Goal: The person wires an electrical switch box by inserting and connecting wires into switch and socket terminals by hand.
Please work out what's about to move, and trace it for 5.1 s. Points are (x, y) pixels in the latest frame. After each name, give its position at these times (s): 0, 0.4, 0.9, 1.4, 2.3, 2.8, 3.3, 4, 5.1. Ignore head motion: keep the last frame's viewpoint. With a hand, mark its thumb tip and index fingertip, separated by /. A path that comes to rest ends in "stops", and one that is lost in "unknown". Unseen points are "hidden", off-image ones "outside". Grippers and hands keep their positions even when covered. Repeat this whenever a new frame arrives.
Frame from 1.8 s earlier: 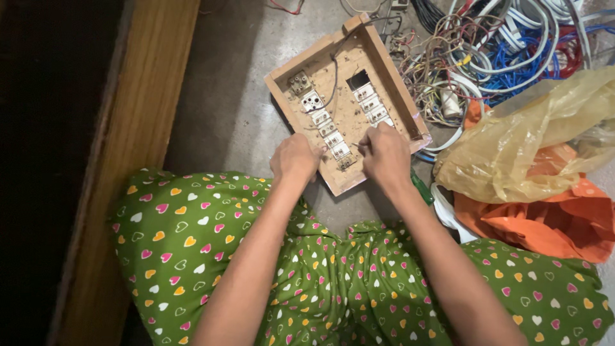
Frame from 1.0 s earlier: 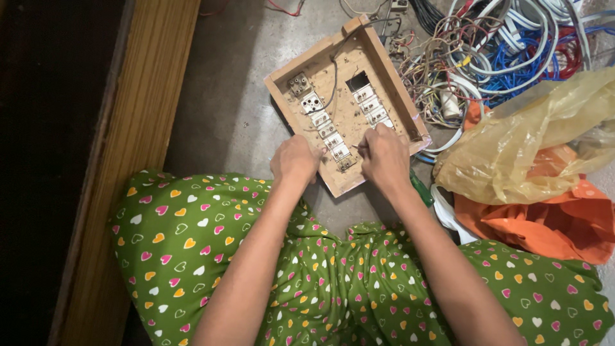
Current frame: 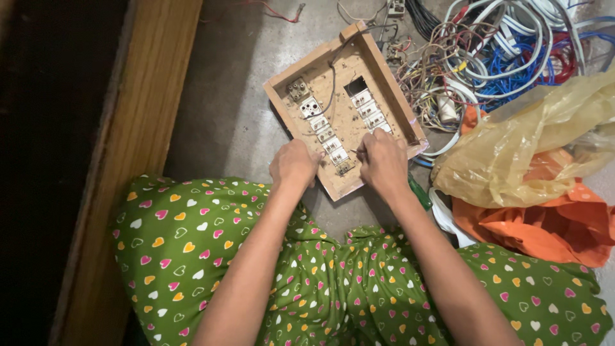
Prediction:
right hand: (364, 155)/(365, 152) (365, 159)/(365, 150) (353, 155)/(351, 145) (366, 152)/(366, 151) (365, 154)/(366, 151) (361, 155)/(362, 150) (363, 154)/(364, 150) stops

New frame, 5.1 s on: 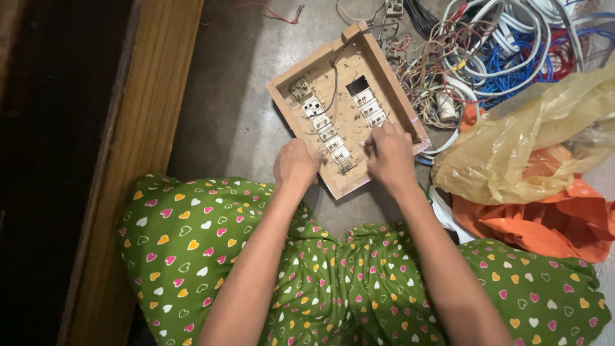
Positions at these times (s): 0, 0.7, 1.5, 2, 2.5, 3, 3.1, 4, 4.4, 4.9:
short dark wire piece: (364, 145) (396, 126) (405, 123) (401, 127) (401, 125) (360, 142) (357, 140) (348, 135) stops
left hand: (322, 152)/(311, 162) (337, 149)/(326, 144) (351, 154)/(353, 146) (237, 113)/(224, 112) (231, 110)/(221, 115) (332, 139)/(287, 124) (332, 141)/(287, 124) (329, 140)/(285, 120) (329, 140)/(288, 121) (330, 141)/(290, 123)
right hand: (368, 150)/(368, 149) (388, 129)/(392, 129) (399, 123)/(405, 124) (395, 128)/(401, 128) (395, 128)/(400, 129) (360, 145)/(362, 141) (359, 144)/(361, 140) (355, 139)/(356, 135) stops

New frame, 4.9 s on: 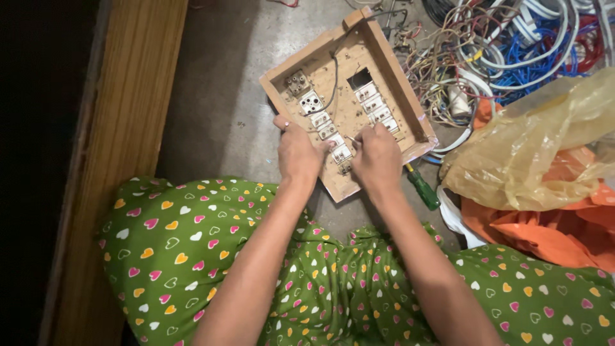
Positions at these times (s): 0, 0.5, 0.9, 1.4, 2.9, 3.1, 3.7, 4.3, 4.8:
short dark wire piece: (353, 139) (350, 142) (349, 141) (353, 136) (351, 142) (349, 142) (347, 142) (350, 143) (358, 120)
right hand: (357, 143)/(359, 141) (354, 148)/(360, 140) (355, 141)/(359, 137) (357, 141)/(360, 139) (359, 149)/(359, 143) (359, 152)/(359, 144) (356, 153)/(356, 141) (355, 151)/(357, 142) (364, 128)/(365, 123)

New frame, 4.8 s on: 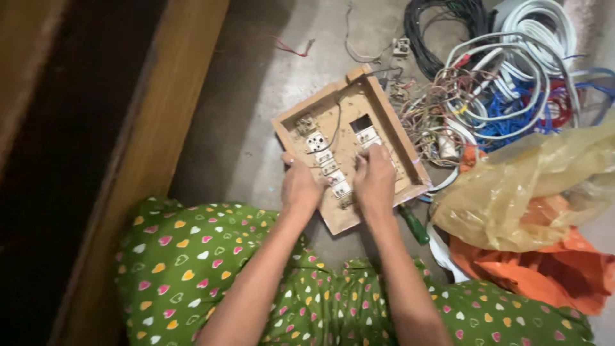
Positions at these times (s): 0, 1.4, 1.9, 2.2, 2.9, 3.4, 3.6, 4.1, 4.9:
short dark wire piece: (357, 158) (348, 187) (348, 184) (359, 177) (354, 176) (354, 173) (350, 164) (345, 168) (345, 170)
left hand: (329, 183)/(291, 162) (322, 179)/(288, 162) (320, 178)/(290, 163) (318, 177)/(286, 161) (320, 177)/(289, 162) (315, 173)/(289, 160) stops
right hand: (363, 165)/(364, 161) (349, 191)/(353, 191) (350, 188)/(353, 188) (361, 177)/(362, 175) (364, 180)/(361, 177) (359, 179)/(356, 173) (354, 172)/(354, 168) (348, 173)/(349, 168) (345, 173)/(348, 168)

